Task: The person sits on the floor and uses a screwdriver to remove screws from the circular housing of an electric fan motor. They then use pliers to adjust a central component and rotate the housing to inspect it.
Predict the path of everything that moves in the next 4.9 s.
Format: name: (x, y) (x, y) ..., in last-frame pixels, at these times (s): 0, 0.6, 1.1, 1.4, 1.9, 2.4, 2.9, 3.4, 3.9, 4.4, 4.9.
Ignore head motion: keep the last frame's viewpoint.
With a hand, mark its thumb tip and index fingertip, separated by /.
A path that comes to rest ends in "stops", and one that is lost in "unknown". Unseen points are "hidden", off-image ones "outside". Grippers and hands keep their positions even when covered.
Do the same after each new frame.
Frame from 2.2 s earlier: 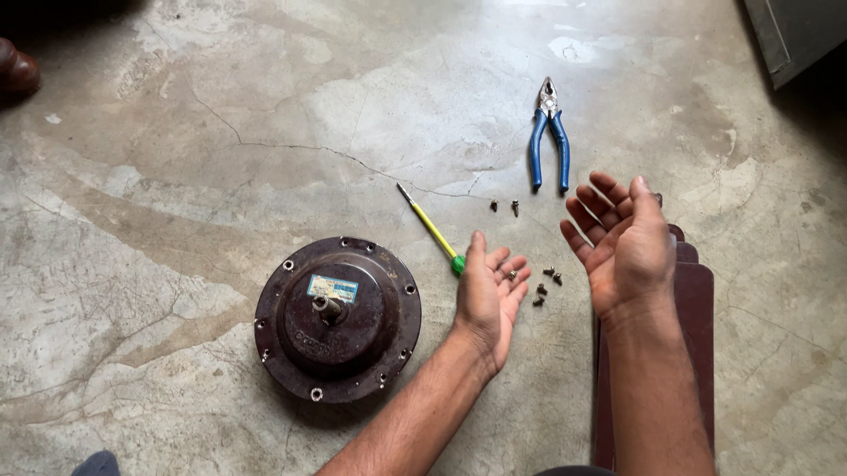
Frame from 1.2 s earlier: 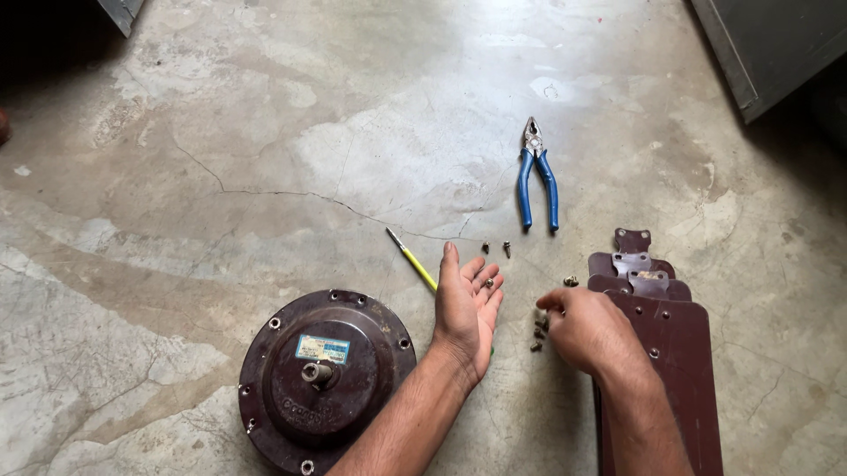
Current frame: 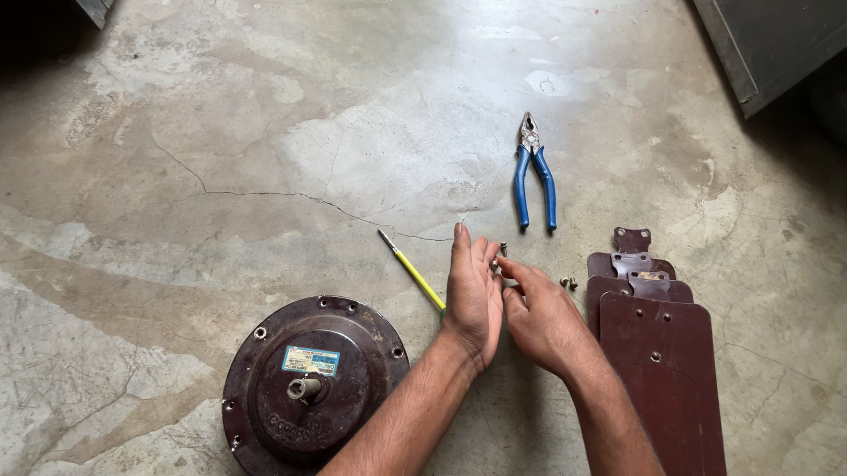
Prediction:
round maroon fan motor housing: (315, 387) (315, 387) (315, 387) (315, 387) (315, 387) (315, 387) (315, 387) (315, 387) (341, 406) (340, 377) (353, 392)
left hand: (458, 231)/(479, 245) (450, 225)/(473, 233) (441, 226)/(475, 228) (434, 232)/(477, 224) (437, 253)/(491, 248) (334, 333)/(369, 299) (219, 395)/(247, 363) outside/(313, 425) (318, 394)/(304, 326) (348, 398)/(334, 324) (346, 407)/(331, 326)
right hand: (512, 291)/(507, 263) (501, 282)/(500, 252) (497, 284)/(499, 257) (558, 289)/(575, 266) (567, 315)/(555, 297) (554, 346)/(556, 317) (432, 455)/(431, 422) outside/(397, 456) outside/(357, 411) (323, 449)/(338, 364) (329, 451)/(333, 356)

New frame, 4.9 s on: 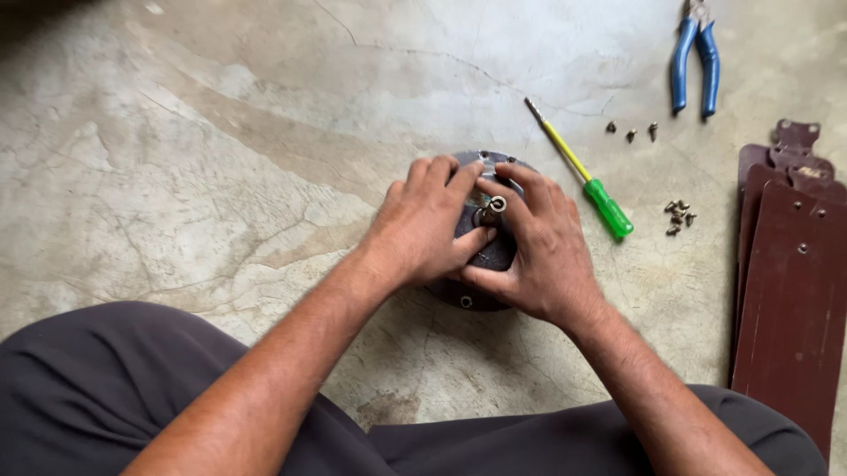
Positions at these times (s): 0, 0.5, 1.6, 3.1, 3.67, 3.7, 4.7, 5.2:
right hand: (470, 267)/(484, 183) (482, 259)/(492, 189) (482, 264)/(501, 185) (473, 292)/(485, 189) stops

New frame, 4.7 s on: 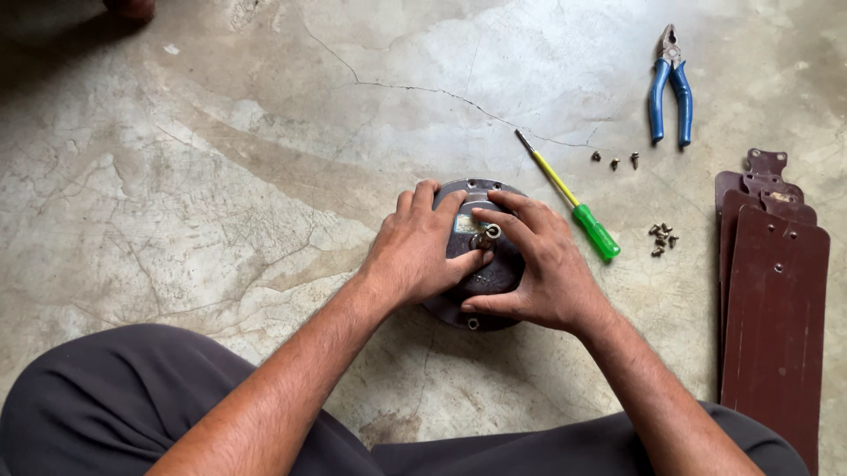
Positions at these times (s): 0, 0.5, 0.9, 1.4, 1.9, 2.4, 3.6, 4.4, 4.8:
round maroon fan motor housing: (476, 254) (477, 252) (477, 251) (478, 252) (483, 252) (486, 252) (485, 253) (482, 252) (488, 238)
left hand: (483, 261)/(456, 193) (483, 258)/(456, 191) (482, 258)/(455, 191) (482, 259)/(456, 192) (480, 259)/(437, 190) (420, 227)/(418, 210) (419, 230)/(413, 223) (421, 223)/(416, 217) (429, 202)/(424, 209)
right hand: (465, 306)/(476, 209) (465, 308)/(475, 212) (465, 309)/(475, 213) (464, 310)/(476, 215) (502, 308)/(512, 191) (549, 231)/(542, 220) (546, 227)/(543, 242) (546, 229)/(543, 251) (555, 212)/(547, 208)

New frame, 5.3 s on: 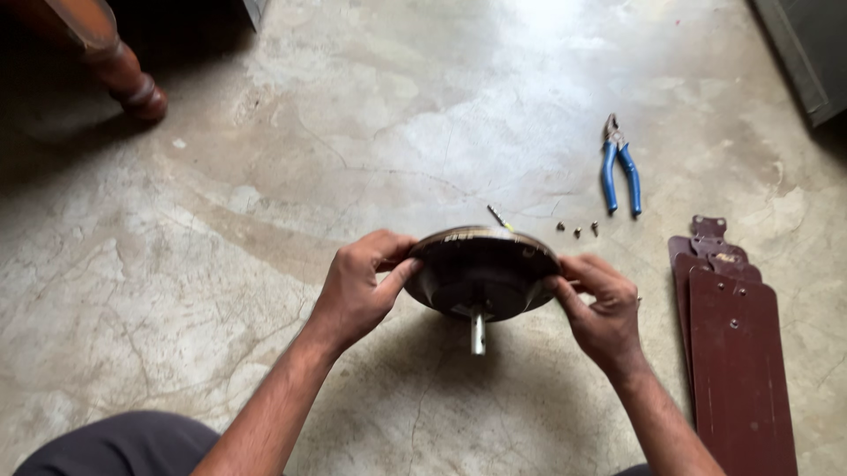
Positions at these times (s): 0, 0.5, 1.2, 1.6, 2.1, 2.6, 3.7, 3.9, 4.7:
round maroon fan motor housing: (480, 271) (483, 267) (482, 265) (479, 294) (460, 317) stops
left hand: (417, 262)/(422, 251) (417, 266)/(424, 251) (414, 264)/(421, 250) (415, 261)/(423, 258) (404, 282)/(405, 286) (403, 283)/(403, 286) (378, 312)/(410, 275) (378, 310)/(410, 272) (387, 322)/(400, 306)
right hand: (549, 277)/(546, 261) (549, 280)/(546, 265) (547, 278)/(546, 261) (549, 267)/(537, 258) (517, 283)/(507, 286) (512, 282)/(504, 287) (525, 357)/(522, 335) (514, 349)/(520, 332) (534, 325)/(527, 299)

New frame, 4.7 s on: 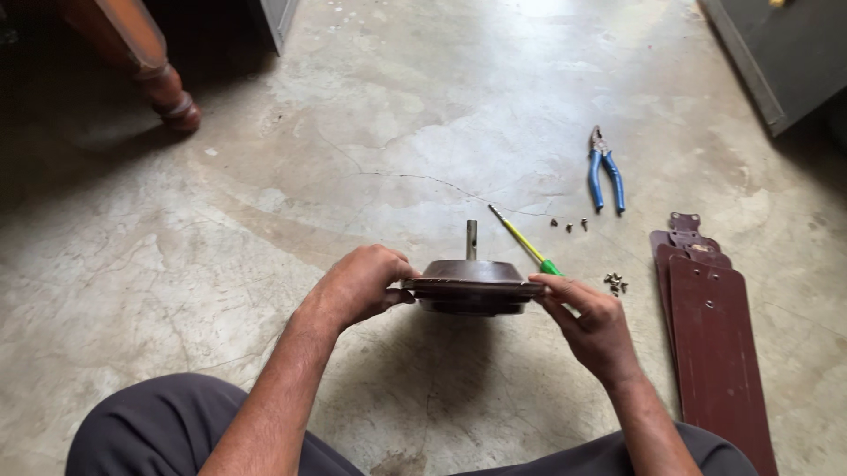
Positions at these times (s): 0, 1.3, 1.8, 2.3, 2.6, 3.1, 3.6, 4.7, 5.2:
round maroon fan motor housing: (472, 288) (479, 289) (480, 289) (480, 288) (480, 290) (486, 290) (478, 293) (459, 299) (458, 300)
left hand: (407, 299)/(418, 286) (408, 294)/(416, 286) (409, 293)/(419, 285) (409, 293)/(418, 283) (408, 293)/(417, 284) (405, 270)/(419, 284) (418, 281)/(417, 290) (402, 281)/(409, 255) (422, 251)/(414, 267)
right hand: (540, 299)/(533, 276) (546, 293)/(543, 274) (546, 294)/(543, 273) (546, 293)/(542, 273) (546, 294)/(543, 277) (548, 293)/(538, 287) (532, 308)/(530, 296) (511, 333)/(506, 271) (500, 311)/(508, 273)

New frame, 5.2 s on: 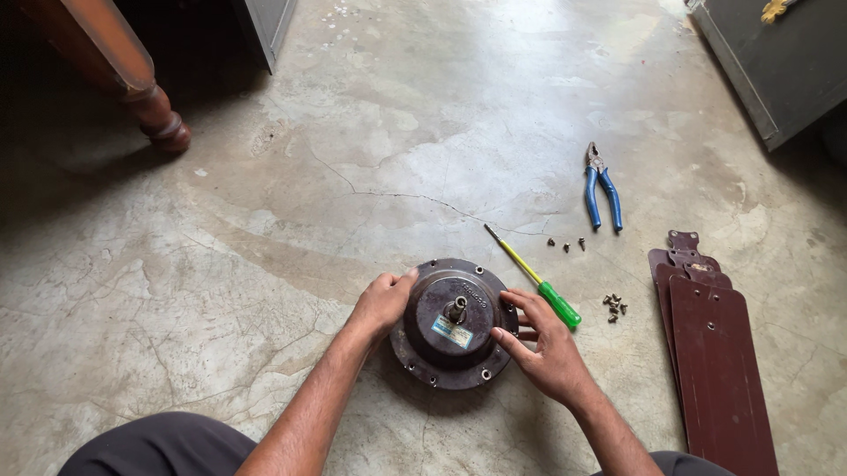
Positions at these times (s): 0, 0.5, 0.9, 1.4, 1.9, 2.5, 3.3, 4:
green and yellow screwdriver: (532, 275) (532, 275) (548, 271) (553, 265) (552, 267) (544, 267) stops
blue-handled pliers: (600, 185) (600, 185) (600, 185) (600, 185) (600, 185) (598, 179) (609, 205) (552, 299)
left hand: (415, 272)/(408, 287) (449, 308)/(412, 288) (443, 309)/(398, 289) (445, 306)/(403, 274) (441, 277)/(415, 252) (443, 279)/(419, 256) (456, 270)/(439, 245) (403, 296)/(374, 286)
right hand: (495, 334)/(503, 294) (541, 313)/(555, 288) (542, 322)/(552, 299) (552, 292)/(555, 283) (562, 279)/(563, 273) (586, 218)/(595, 198) (582, 230)/(630, 214) (540, 329)/(530, 305)

